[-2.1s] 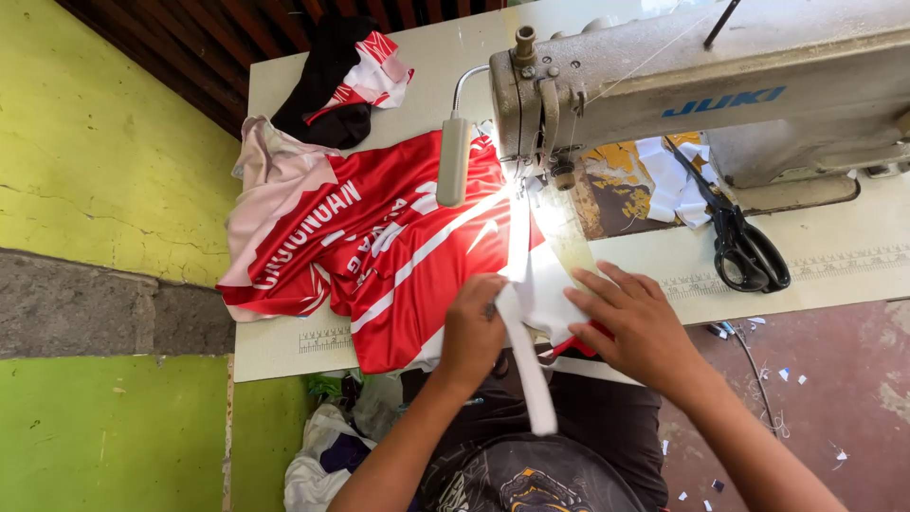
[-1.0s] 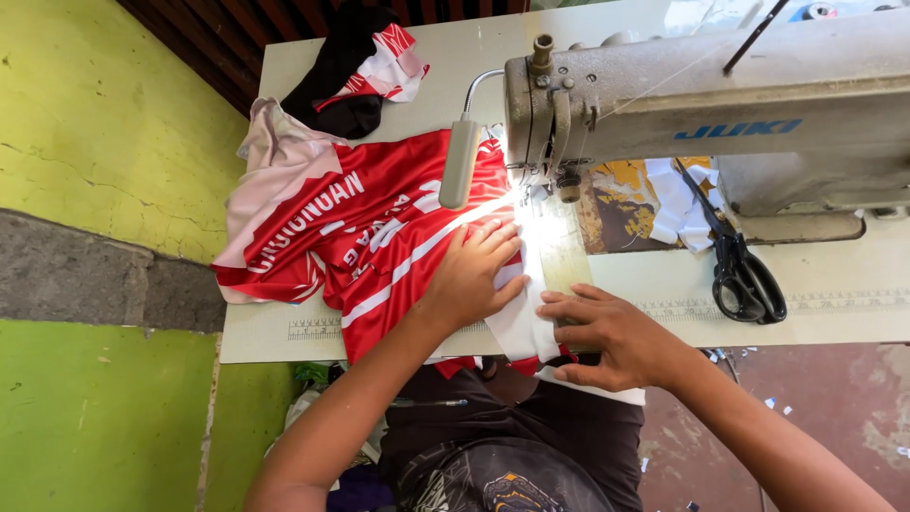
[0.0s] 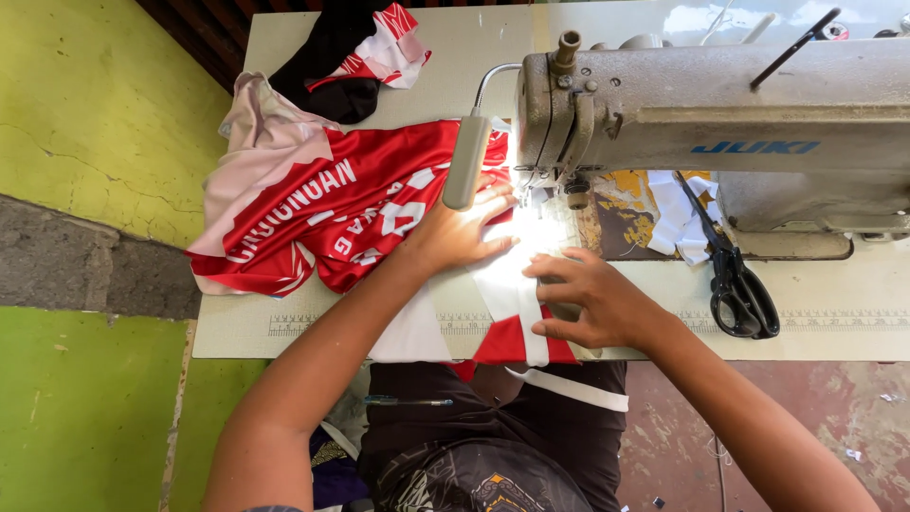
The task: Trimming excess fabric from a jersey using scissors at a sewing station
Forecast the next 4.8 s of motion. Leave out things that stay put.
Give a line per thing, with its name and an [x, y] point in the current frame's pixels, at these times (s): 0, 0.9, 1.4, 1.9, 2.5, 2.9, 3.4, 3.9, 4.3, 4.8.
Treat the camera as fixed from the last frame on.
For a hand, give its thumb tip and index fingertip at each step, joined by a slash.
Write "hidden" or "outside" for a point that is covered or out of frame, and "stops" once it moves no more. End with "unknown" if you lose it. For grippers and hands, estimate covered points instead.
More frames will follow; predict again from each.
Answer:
red and white jersey: [348, 213] [364, 220] [367, 220] [362, 220] [362, 213] [353, 208] [350, 195] [351, 196] [366, 209] [367, 209]
white fabric strip: [529, 306] [523, 339] [525, 316] [528, 324] [528, 308] [525, 307] [525, 306] [529, 304] [519, 306] [524, 314]
left hand: [510, 241]/[513, 205] [521, 329]/[533, 312] [514, 349]/[531, 334] [512, 313]/[519, 296] [517, 290]/[518, 257] [514, 260]/[514, 227] [506, 225]/[510, 189] [503, 214]/[508, 182] [514, 328]/[526, 316] [513, 341]/[535, 327]
right hand: [530, 332]/[544, 310] [547, 373]/[542, 347] [528, 383]/[530, 349] [533, 389]/[542, 362] [530, 379]/[544, 358] [524, 340]/[536, 321] [522, 296]/[529, 280] [526, 266]/[530, 268] [515, 400]/[528, 423] [548, 306]/[537, 290]

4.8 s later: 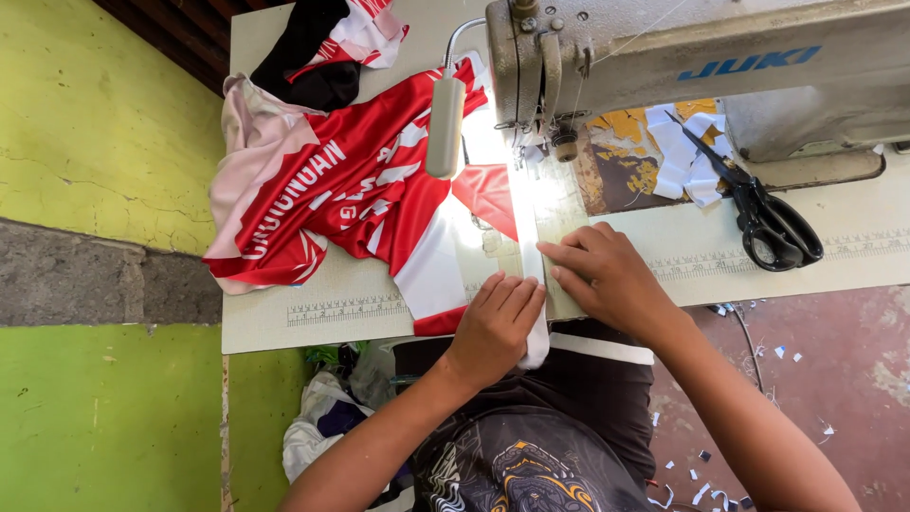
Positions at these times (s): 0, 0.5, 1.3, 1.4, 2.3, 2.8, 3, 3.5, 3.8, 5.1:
red and white jersey: [363, 192] [355, 188] [356, 183] [354, 184] [339, 183] stops
black-handled scissors: [754, 205] [754, 205] [754, 205] [754, 205] [754, 205] [744, 205] [752, 210] [781, 230] [701, 221] [712, 194]
white fabric strip: [533, 277] [534, 273] [533, 275] [532, 276] [532, 267] [529, 274] [532, 289] [529, 295] [528, 294] [570, 315]
left hand: [525, 305]/[545, 289] [522, 231]/[516, 203] [513, 216]/[511, 188] [511, 210]/[509, 183] [499, 163]/[498, 138] [510, 235]/[502, 233] [530, 275]/[522, 262] [518, 267]/[521, 256] [516, 263]/[518, 252] [488, 227]/[522, 204]
right hand: [556, 266]/[544, 252] [555, 274]/[534, 258] [557, 247]/[534, 237] [558, 240]/[534, 233] [549, 198]/[537, 193] [757, 253]/[768, 224] [773, 251]/[789, 227] [790, 264]/[783, 259] [714, 234]/[699, 226] [745, 227]/[733, 187]

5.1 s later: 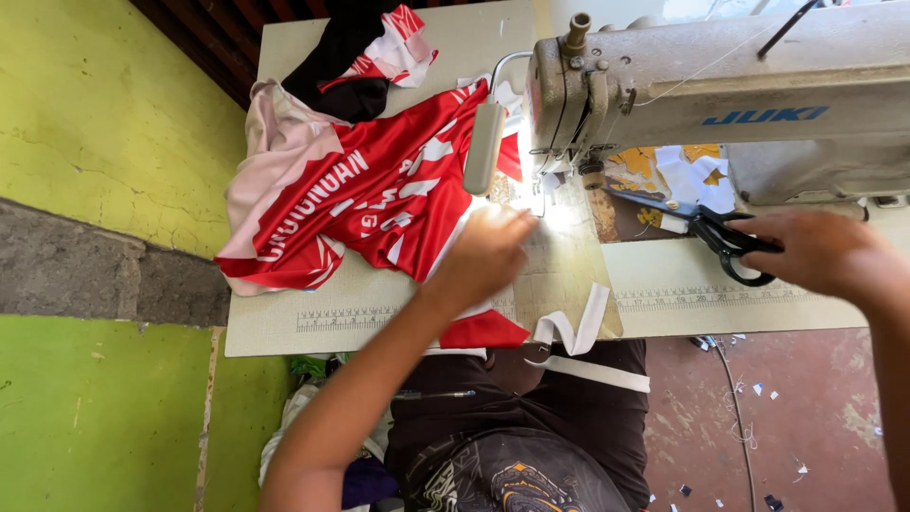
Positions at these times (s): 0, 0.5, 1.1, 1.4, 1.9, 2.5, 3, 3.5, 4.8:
white fabric strip: [576, 334] [576, 334] [576, 334] [576, 334] [539, 374] hidden hidden hidden hidden
white fabric strip: [594, 373] [594, 373] [594, 373] [594, 373] [594, 373] [594, 373] [619, 383] [596, 395] [572, 307]
left hand: [505, 240]/[538, 221] [510, 236]/[533, 213] [503, 225]/[525, 214] [502, 211]/[522, 202] [506, 209]/[514, 194] [462, 264]/[469, 246] [583, 380]/[588, 373] [560, 393]/[551, 394] [385, 241]/[394, 226]
right hand: [742, 258]/[731, 221] [582, 237]/[550, 215] [571, 225]/[549, 218] [578, 246]/[550, 239] [568, 385]/[555, 382] [771, 217]/[773, 200] [660, 392]/[655, 383] [644, 397]/[646, 393] [768, 382]/[762, 384]

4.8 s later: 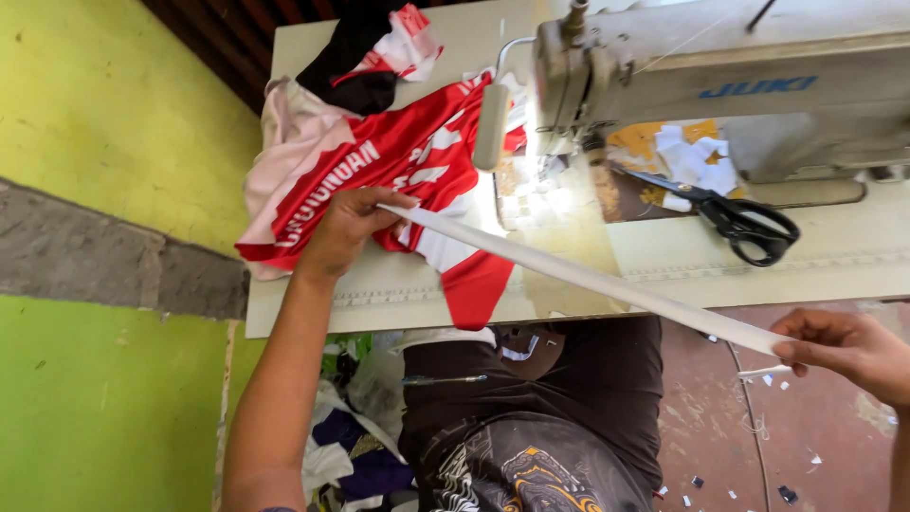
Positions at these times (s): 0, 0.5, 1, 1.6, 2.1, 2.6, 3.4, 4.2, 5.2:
white fabric strip: [583, 277] [579, 269] [583, 272] [581, 245] [779, 450] [591, 272] [568, 255] [568, 241] [560, 245]
left hand: [404, 214]/[412, 200] [392, 203]/[396, 200] [395, 205]/[399, 214] [355, 171]/[372, 172] [627, 362]/[640, 376] [551, 217]/[566, 208] [544, 230]/[541, 206] [542, 215]/[537, 188] [540, 207]/[532, 172]
right hand: [776, 348]/[771, 351] [775, 349]/[763, 334] [767, 324]/[758, 341] [725, 382]/[707, 381] [656, 403]/[608, 315] [556, 281]/[557, 255] [556, 245]/[555, 222] [555, 223]/[552, 199] [552, 232]/[551, 209]

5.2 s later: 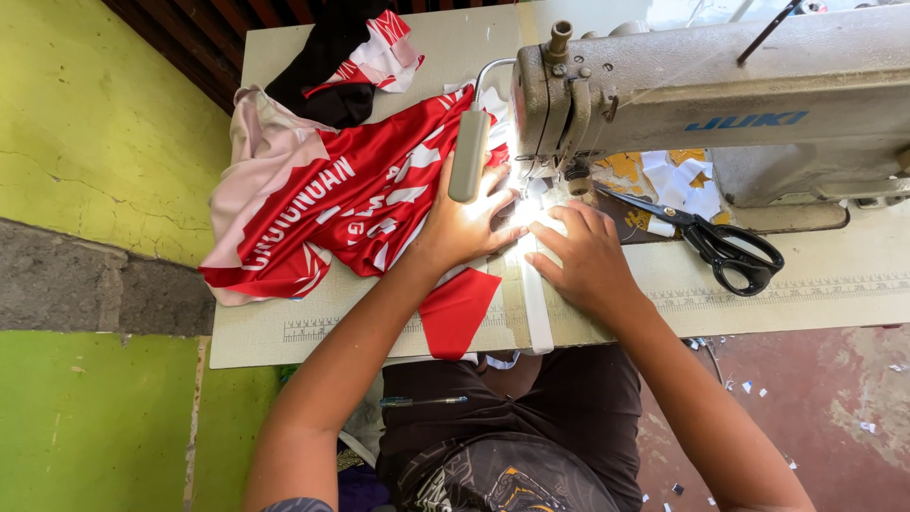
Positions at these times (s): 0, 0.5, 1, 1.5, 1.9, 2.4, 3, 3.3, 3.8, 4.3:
red and white jersey: [355, 196] [341, 206] [332, 208] [340, 263] [354, 261] [352, 256] [387, 249] [395, 253] [390, 252] [386, 257]
white fabric strip: [536, 296] [515, 316] [466, 351] [466, 351] [466, 351] [524, 311] [694, 341] [687, 320] [651, 322] [607, 326]
left hand: [521, 229]/[513, 193] [514, 217]/[504, 179] [383, 285]/[403, 257] [492, 408]/[480, 380] [484, 259]/[477, 231] [499, 294]/[489, 249] [535, 278]/[535, 239] [545, 290]/[555, 239] [517, 263]/[518, 238] [514, 265]/[512, 223]
right hand: [533, 255]/[532, 230] [527, 249]/[529, 221] [473, 323]/[470, 319] [496, 223]/[505, 239] [494, 334]/[485, 312] [532, 337]/[545, 328] [547, 327]/[535, 304] [537, 326]/[524, 310] [539, 340]/[526, 329] [533, 356]/[523, 350]

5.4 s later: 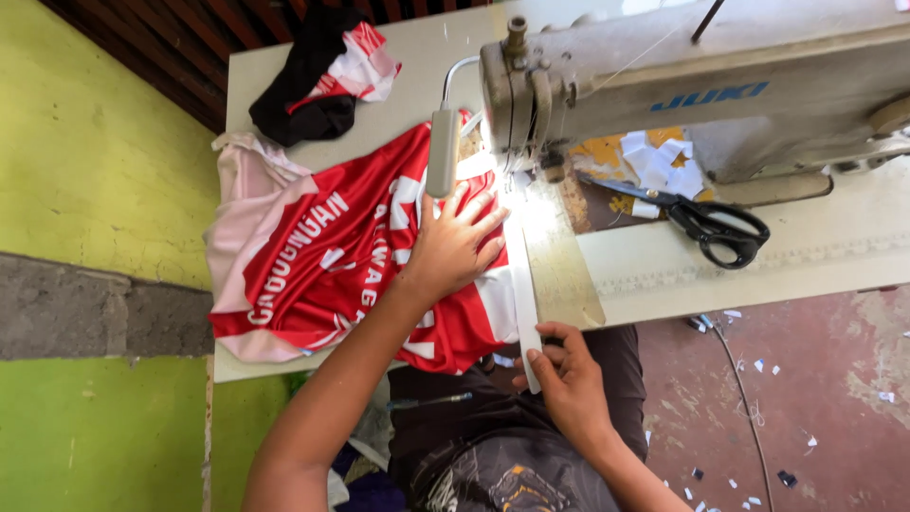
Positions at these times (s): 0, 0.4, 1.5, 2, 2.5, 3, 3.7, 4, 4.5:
red and white jersey: [363, 253] [366, 259] [383, 290] [385, 292] [377, 290] [381, 290] [377, 286] [376, 286] [363, 279]
white fabric strip: [523, 292] [570, 319] [555, 312] [560, 323] [589, 316] [529, 293] [526, 291] [525, 293] [521, 277]
left hand: [501, 238]/[505, 210] [451, 350]/[451, 349] [504, 281]/[506, 270] [503, 306]/[512, 290] [504, 297]/[520, 273] [510, 317]/[526, 298] [526, 339]/[532, 329] [520, 341]/[529, 329] [509, 266]/[504, 232]
right hand: [532, 353]/[538, 334] [604, 377]/[585, 387] [518, 369]/[518, 367] [555, 383]/[559, 394] [632, 373]/[610, 375] [552, 330]/[539, 302] [540, 362]/[530, 331] [541, 363]/[533, 336] [535, 359]/[540, 341]

